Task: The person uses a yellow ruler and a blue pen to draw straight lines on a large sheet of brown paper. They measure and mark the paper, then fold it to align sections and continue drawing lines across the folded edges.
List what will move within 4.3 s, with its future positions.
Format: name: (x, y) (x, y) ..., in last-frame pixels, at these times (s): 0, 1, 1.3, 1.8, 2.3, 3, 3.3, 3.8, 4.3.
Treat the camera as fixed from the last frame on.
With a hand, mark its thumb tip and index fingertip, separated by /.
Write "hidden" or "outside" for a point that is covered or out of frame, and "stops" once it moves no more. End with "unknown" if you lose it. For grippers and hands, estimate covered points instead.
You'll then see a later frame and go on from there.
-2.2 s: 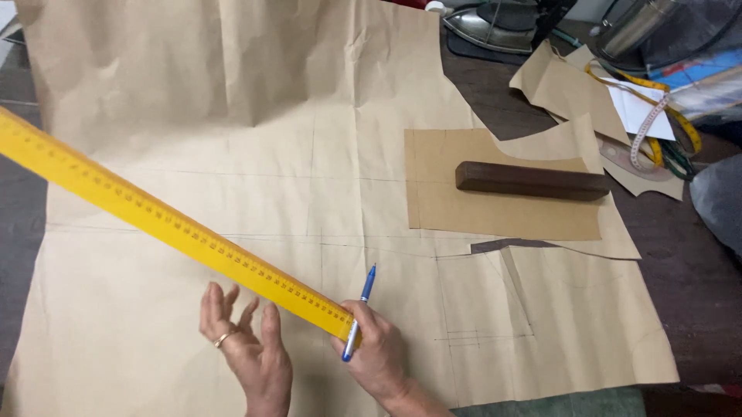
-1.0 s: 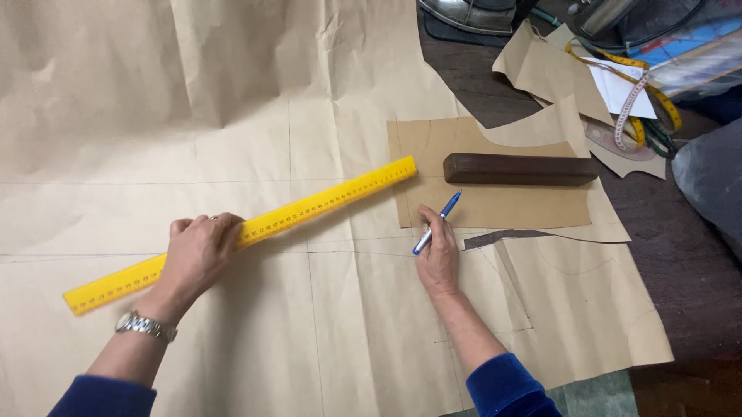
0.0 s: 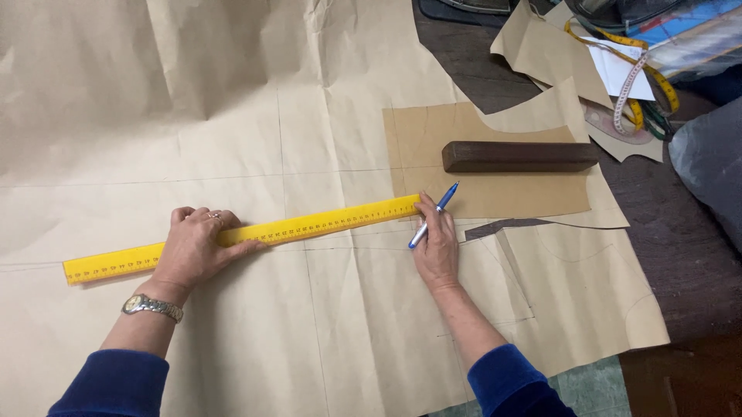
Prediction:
long yellow ruler: (246, 237) (247, 234) (249, 232) (246, 229) (248, 227) (224, 232) (230, 230) (246, 231) (244, 232)
blue and silver pen: (434, 215) (433, 217) (435, 217) (434, 215) (439, 217) (454, 223) stops
left hand: (260, 243)/(237, 233) (256, 246)/(265, 230) (265, 241)/(263, 218) (264, 239)/(266, 216) (267, 233)/(269, 223) (270, 229)/(256, 224) (269, 230)/(254, 227) (265, 229)/(250, 237) (264, 230)/(247, 238)
right hand: (420, 222)/(414, 206) (422, 220)/(415, 208) (422, 219)/(416, 206) (422, 219)/(416, 207) (427, 217)/(420, 205) (453, 221)/(446, 209) (442, 219)/(444, 209) (446, 220)/(445, 215) (445, 219)/(443, 215)

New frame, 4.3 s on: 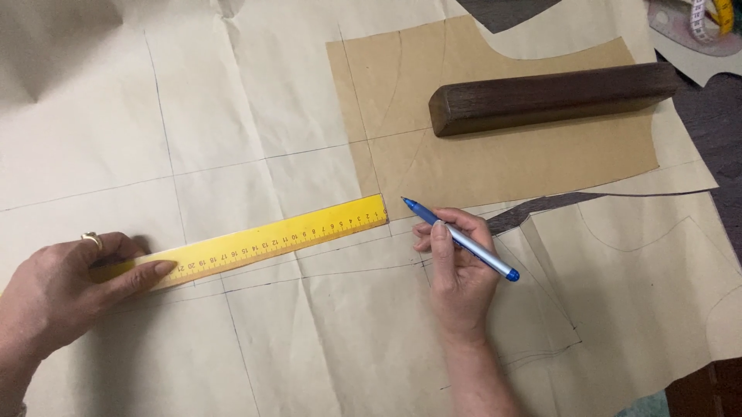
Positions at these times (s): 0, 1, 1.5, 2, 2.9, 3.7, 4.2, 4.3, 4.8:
long yellow ruler: (133, 273) (134, 276) (132, 276) (129, 277) (129, 276) (114, 280) (98, 289) (94, 288) (90, 290)
blue and silver pen: (459, 239) (417, 260) (407, 262) (404, 262) (403, 262) (443, 230) (423, 231) stops
left hand: (164, 266)/(146, 278) (163, 269)/(150, 267) (165, 268)/(149, 266) (163, 269)/(146, 268) (161, 268)/(145, 263) (165, 272)/(147, 265) (161, 272)/(142, 279) (161, 270)/(142, 275) (163, 275)/(144, 270)
right hand: (440, 227)/(438, 217) (393, 256)/(386, 247) (386, 261)/(378, 248) (384, 261)/(376, 248) (383, 261)/(377, 247) (430, 230)/(416, 209) (412, 228)/(396, 216) (412, 228)/(396, 216) (410, 231)/(391, 222)

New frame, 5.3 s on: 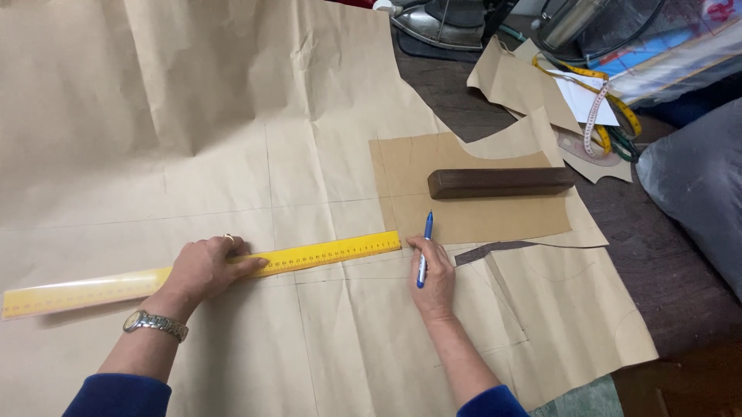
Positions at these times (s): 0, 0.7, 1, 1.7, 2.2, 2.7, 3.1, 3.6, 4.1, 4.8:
long yellow ruler: (216, 270) (219, 268) (217, 270) (228, 269) (197, 200) (229, 130) (226, 132) (229, 136) stops
blue and silver pen: (425, 249) (425, 249) (424, 248) (430, 140) (411, 131) (412, 129) (410, 133) stops
left hand: (264, 264)/(245, 265) (264, 262)/(244, 263) (262, 263)/(244, 263) (266, 263)/(248, 264) (225, 195)/(212, 202) (229, 117)/(238, 123) (249, 123)/(237, 131) (253, 130)/(246, 132) (252, 134)/(244, 137) (252, 136)/(243, 138)
right hand: (419, 248)/(409, 242) (418, 249)/(408, 243) (419, 247)/(409, 240) (425, 133)/(418, 123) (401, 124)/(400, 122) (403, 121)/(400, 121) (398, 124)/(398, 123) stops

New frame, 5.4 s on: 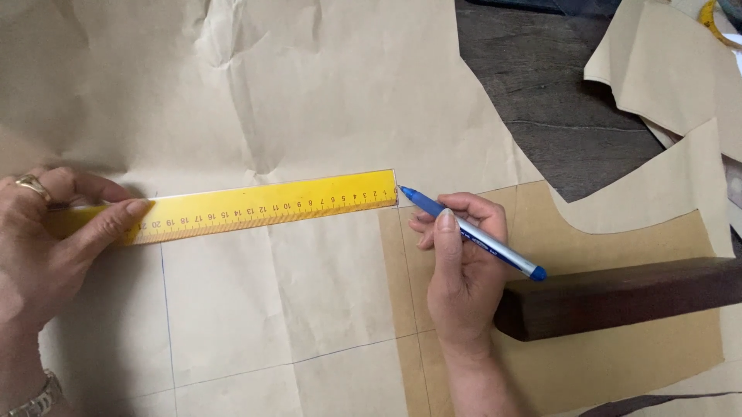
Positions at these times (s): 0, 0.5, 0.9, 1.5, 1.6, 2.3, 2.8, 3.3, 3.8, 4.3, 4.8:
long yellow ruler: (83, 226) (82, 227) (82, 227) (83, 228) (82, 228) (83, 227) (85, 226) (75, 229) (8, 345) outside outside
blue and silver pen: (471, 233) (469, 237) (425, 249) (418, 249) (417, 249) (417, 247) (419, 247) (464, 223) (462, 218) (443, 244) outside
left hand: (144, 203)/(128, 204) (145, 201)/(127, 205) (144, 202)/(129, 208) (148, 201)/(130, 204) (147, 201)/(128, 207) (147, 198)/(130, 205) (149, 196)/(128, 207) (146, 190)/(126, 195) outside/(0, 411) outside outside
right hand: (449, 217)/(443, 203) (443, 222)/(442, 213) (400, 240)/(393, 232) (390, 240)/(384, 232) (389, 240)/(384, 232) (391, 241)/(385, 234) (393, 242)/(385, 232) (445, 217)/(433, 194) (446, 216)/(427, 199) (422, 246)/(405, 233) outside

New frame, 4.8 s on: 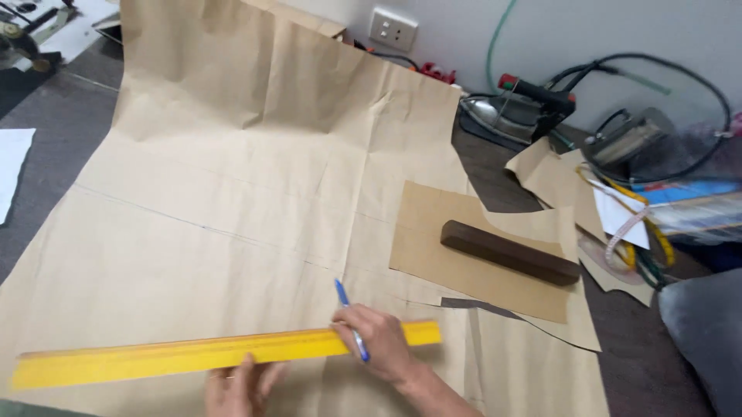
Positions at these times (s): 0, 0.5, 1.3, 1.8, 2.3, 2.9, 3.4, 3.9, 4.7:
long yellow ruler: (241, 350) (379, 390) (410, 275) (401, 283) (394, 280) (392, 271) stops
blue and silver pen: (351, 320) (452, 336) (454, 174) (427, 178) (429, 179) stops
left hand: (248, 355)/(245, 341) outside/(329, 390) (407, 333)/(385, 312) (410, 306)/(392, 288) (397, 304)/(391, 275) stops
right hand: (335, 324)/(335, 322) (431, 346)/(430, 346) (444, 188)/(436, 178) (421, 201)/(413, 179) (417, 201)/(416, 181) (418, 203)/(415, 188) stops

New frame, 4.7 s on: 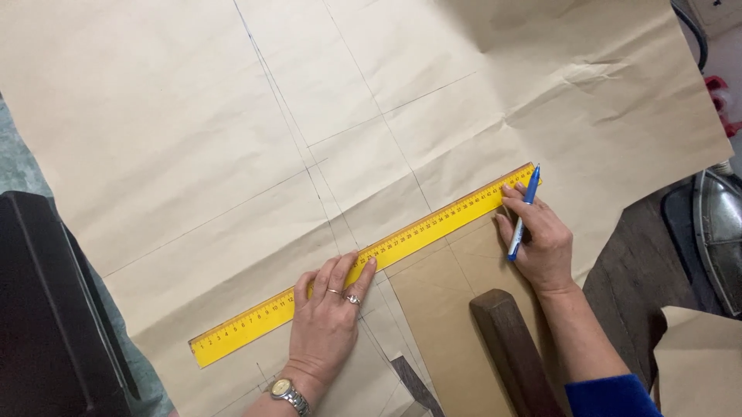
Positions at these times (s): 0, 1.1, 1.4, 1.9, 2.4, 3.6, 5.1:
left hand: (342, 291)/(370, 260) (340, 294)/(368, 261) (341, 295)/(368, 262) (343, 291)/(370, 262) (342, 290)/(370, 260) (345, 291)/(370, 261) (427, 279)/(439, 252)

